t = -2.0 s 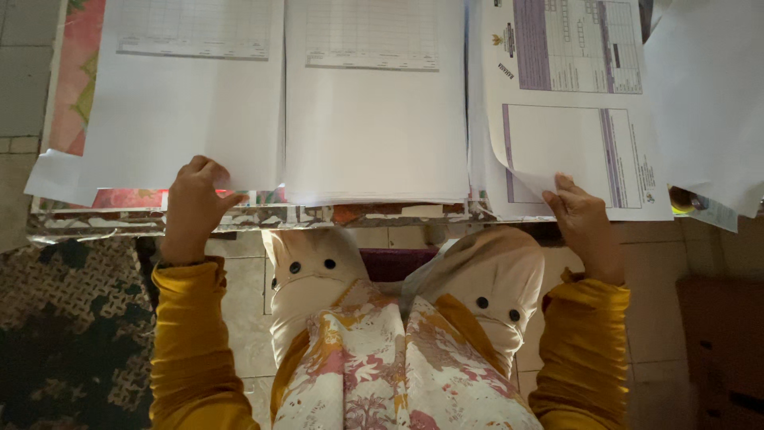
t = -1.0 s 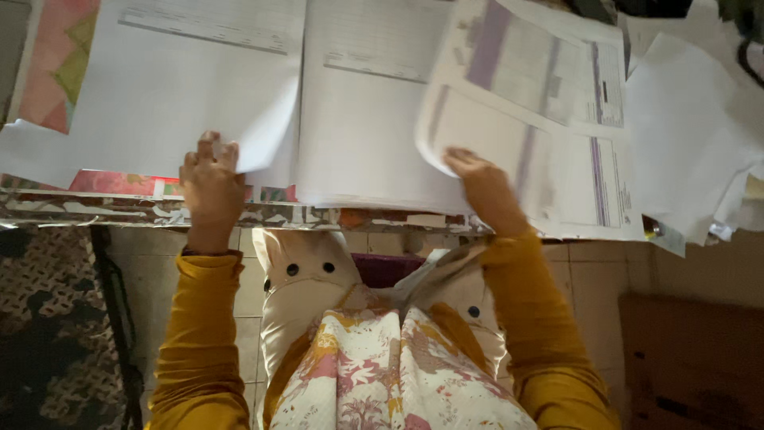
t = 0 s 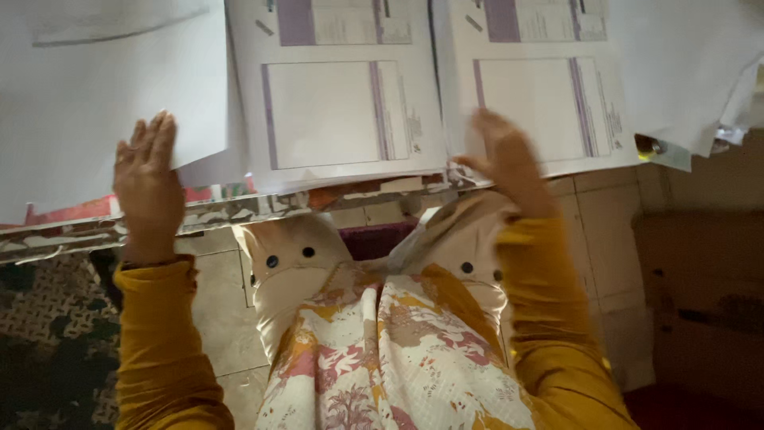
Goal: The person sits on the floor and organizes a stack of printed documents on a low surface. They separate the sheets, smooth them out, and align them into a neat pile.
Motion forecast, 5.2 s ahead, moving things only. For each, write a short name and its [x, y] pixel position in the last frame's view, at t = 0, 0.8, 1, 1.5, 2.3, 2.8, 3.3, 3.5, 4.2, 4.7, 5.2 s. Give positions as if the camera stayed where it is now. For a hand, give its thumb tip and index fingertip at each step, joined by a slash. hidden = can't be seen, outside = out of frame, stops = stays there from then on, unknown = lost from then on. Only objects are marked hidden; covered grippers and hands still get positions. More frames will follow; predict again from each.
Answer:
purple printed form: [535, 57] [536, 58] [506, 63] [332, 48] [384, 72] hidden hidden hidden hidden hidden hidden
purple printed form: hidden hidden [532, 55] [532, 55] [532, 55] [534, 53] [368, 42] [329, 49] [379, 58] hidden hidden
purple printed form: hidden hidden hidden hidden hidden hidden [529, 43] [529, 43] [529, 43] [534, 44] [388, 42]
white sheet with printed table: [119, 72] [338, 69] [331, 70] hidden hidden hidden hidden hidden hidden hidden hidden
white sheet with printed table: hidden [111, 87] [111, 87] [103, 83] [245, 72] [325, 68] [257, 68] hidden hidden hidden hidden
white sheet with printed table: hidden hidden hidden hidden [90, 91] [90, 91] [90, 91] [74, 79] [249, 81] [328, 68] [272, 71]
left hand: [156, 174]/[169, 124] [414, 180]/[384, 139] [309, 154]/[289, 137] [219, 195]/[201, 170] [313, 152]/[333, 117] [415, 181]/[393, 133] [231, 200]/[207, 168] [221, 191]/[206, 173] [321, 162]/[340, 128] [402, 180]/[405, 142] [245, 199]/[210, 161]
right hand: [454, 169]/[474, 121] [519, 165]/[497, 142] [469, 140]/[445, 130] [313, 146]/[289, 132] [503, 191]/[507, 146] [511, 164]/[504, 142] [339, 141]/[317, 134] [304, 152]/[285, 138] [502, 197]/[506, 150] [520, 163]/[503, 142] [355, 153]/[333, 146]

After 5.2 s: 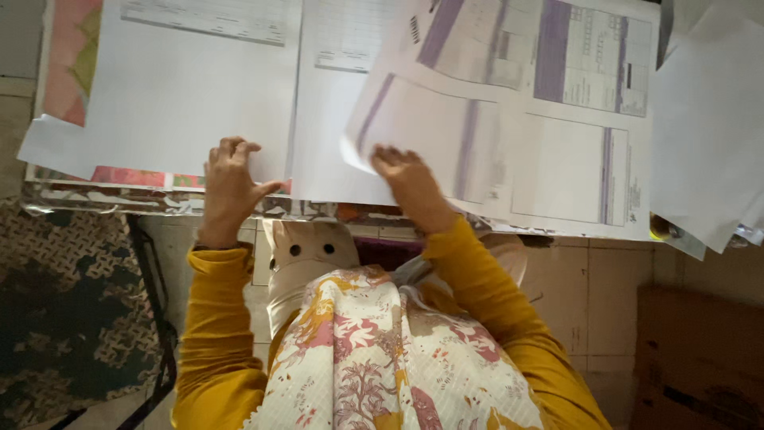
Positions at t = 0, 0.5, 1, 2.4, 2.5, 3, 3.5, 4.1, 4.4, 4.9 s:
purple printed form: [444, 86] [404, 88] [386, 92] hidden hidden hidden hidden hidden hidden hidden
purple printed form: [575, 115] [575, 115] [575, 115] [577, 121] [578, 122] [576, 120] [577, 120] [572, 116] [501, 98] [397, 90]
white sheet with printed table: [193, 69] [176, 60] [181, 66] [390, 102] [384, 98] [384, 98] [384, 98] [384, 98] [384, 98] hidden
left hand: [283, 196]/[261, 157] [268, 188]/[255, 167] [252, 182]/[248, 150] [412, 229]/[416, 190] [394, 228]/[401, 189] [403, 227]/[404, 169] [330, 202]/[310, 176] [305, 194]/[304, 185] [270, 205]/[251, 164] [261, 194]/[249, 172]
right hand: [391, 176]/[372, 166] [360, 180]/[348, 177] [336, 188]/[327, 167] [523, 228]/[523, 208] [522, 228]/[524, 208] [522, 227]/[523, 208] [528, 226]/[526, 209] [535, 208]/[518, 181] [445, 174]/[423, 160] [345, 170]/[334, 155]

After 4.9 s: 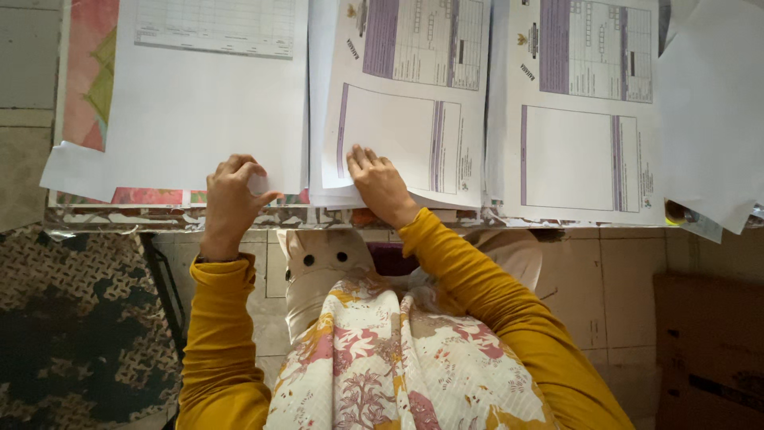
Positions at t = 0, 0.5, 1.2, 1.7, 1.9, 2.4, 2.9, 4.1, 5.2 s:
purple printed form: [581, 105] [581, 105] [581, 105] [585, 110] [576, 103] [424, 90] [401, 93] [456, 105] hidden
purple printed form: hidden hidden hidden hidden hidden [581, 106] [581, 106] [581, 106] [423, 93]
white sheet with printed table: [208, 81] [210, 82] [394, 99] [398, 105] [398, 105] [398, 105] hidden hidden hidden
white sheet with printed table: hidden hidden [207, 95] [207, 95] [207, 95] [207, 95] [205, 89] [349, 97] [333, 95]
left hand: [277, 204]/[265, 183] [256, 177]/[260, 152] [417, 194]/[438, 159] [443, 196]/[431, 173] [337, 178]/[318, 156] [289, 209]/[278, 173] [284, 204]/[279, 177] [385, 176]/[416, 145] [285, 208]/[268, 175]
right hand: [359, 175]/[346, 161] [373, 207]/[377, 168] [535, 229]/[543, 201] [558, 208]/[543, 184] [536, 186]/[518, 170] [388, 179]/[370, 172] [367, 189]/[356, 174] [527, 226]/[536, 196] [383, 180]/[358, 173]

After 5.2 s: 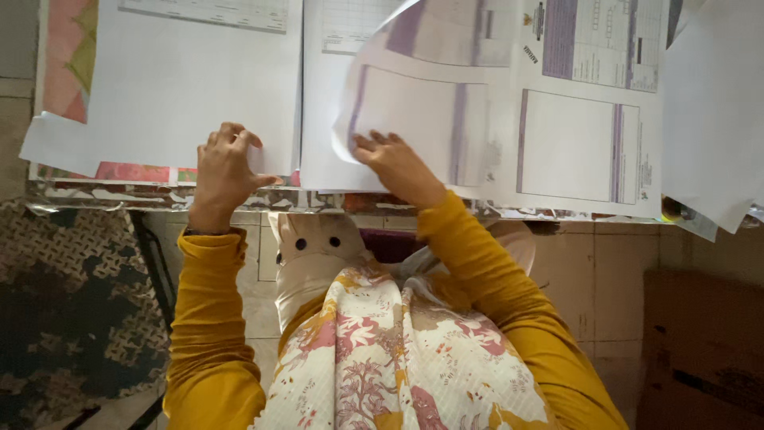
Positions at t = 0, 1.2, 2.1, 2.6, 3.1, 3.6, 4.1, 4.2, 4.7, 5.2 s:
purple printed form: [587, 93] [587, 93] [402, 68] [399, 79] hidden hidden hidden hidden hidden hidden
purple printed form: hidden hidden [589, 95] [589, 95] [591, 97] [509, 91] [399, 82] [399, 84] [401, 85] hidden
white sheet with printed table: [193, 60] [399, 75] hidden hidden hidden hidden hidden hidden hidden hidden
white sheet with printed table: hidden [202, 60] [198, 57] [206, 57] [386, 76] [369, 82] hidden hidden hidden hidden
white sheet with printed table: hidden hidden hidden hidden [198, 60] [198, 60] [197, 59] [199, 60] [228, 59] [405, 80]
left hand: [277, 191]/[260, 155] [417, 184]/[439, 152] [278, 193]/[262, 156] [257, 157]/[271, 130] [425, 182]/[447, 150] [345, 171]/[332, 141] [269, 186]/[258, 161] [268, 187]/[259, 161] [266, 145]/[278, 117] [422, 191]/[440, 162]
right hand: [379, 165]/[353, 157] [531, 219]/[541, 190] [357, 164]/[342, 150] [457, 194]/[475, 160] [543, 209]/[550, 202] [445, 161]/[430, 160] [355, 177]/[336, 163] [351, 182]/[336, 162] [517, 219]/[540, 179] [542, 199]/[535, 183]

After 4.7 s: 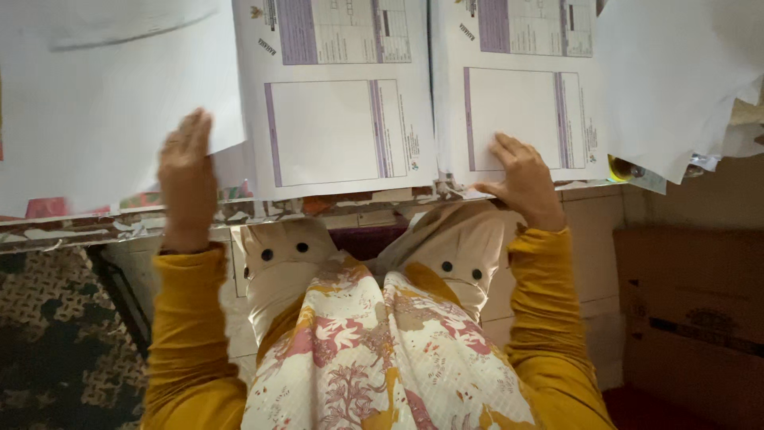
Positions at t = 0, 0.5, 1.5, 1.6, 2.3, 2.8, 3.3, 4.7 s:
purple printed form: [523, 67] [530, 67] [341, 76] [340, 75] [340, 75] hidden hidden hidden
purple printed form: hidden hidden [520, 63] [520, 63] [526, 71] [485, 67] [339, 63] hidden
white sheet with printed table: [143, 69] [340, 70] hidden hidden hidden hidden hidden hidden
white sheet with printed table: hidden [116, 72] [114, 73] [117, 72] [301, 77] [325, 80] hidden hidden
white sheet with printed table: hidden hidden hidden hidden [113, 76] [113, 76] [108, 75] [332, 79]
left hand: [204, 156]/[210, 124] [378, 182]/[391, 150] [213, 198]/[196, 168] [214, 196]/[196, 169] [355, 172]/[379, 137] [372, 177]/[358, 148] [223, 203]/[200, 178] [413, 152]/[398, 158]
right hand: [473, 196]/[490, 154] [493, 173]/[485, 158] [317, 205]/[312, 164] [358, 187]/[362, 154] [486, 188]/[485, 162] [440, 147]/[418, 137] [309, 164]/[294, 161] [402, 156]/[404, 147]

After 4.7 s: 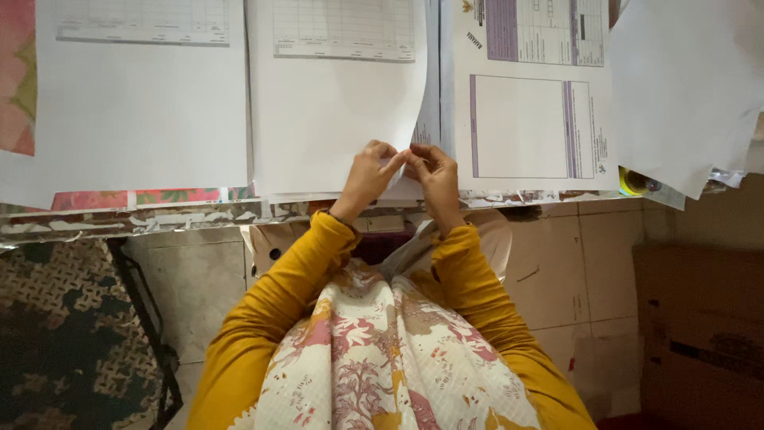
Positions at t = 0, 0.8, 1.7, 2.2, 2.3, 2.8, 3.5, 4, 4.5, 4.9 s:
purple printed form: [532, 72] [532, 72] [535, 72] [431, 123] [400, 169] hidden hidden hidden hidden hidden
purple printed form: hidden hidden hidden [534, 72] [534, 72] [534, 72] [534, 72] [534, 72] [528, 73] [385, 67]
white sheet with printed table: [339, 81] [342, 82] [342, 83] [332, 53] [346, 57] [352, 90] [347, 84] stops
left hand: [419, 155]/[404, 162] [413, 176]/[407, 151] [365, 160]/[375, 135] [319, 130]/[353, 71] [364, 144]/[389, 105] [396, 194]/[401, 160] [342, 208]/[342, 168] [222, 201]/[195, 165] [192, 171]/[193, 171] [176, 167]/[178, 140]
right hand: [408, 159]/[411, 151] [425, 170]/[431, 154] [505, 170]/[486, 149] [322, 175]/[314, 163] [324, 189]/[319, 178] [348, 286]/[359, 268] [402, 211]/[403, 210] [486, 201]/[509, 171] [503, 165]/[491, 146] [342, 157]/[320, 145]

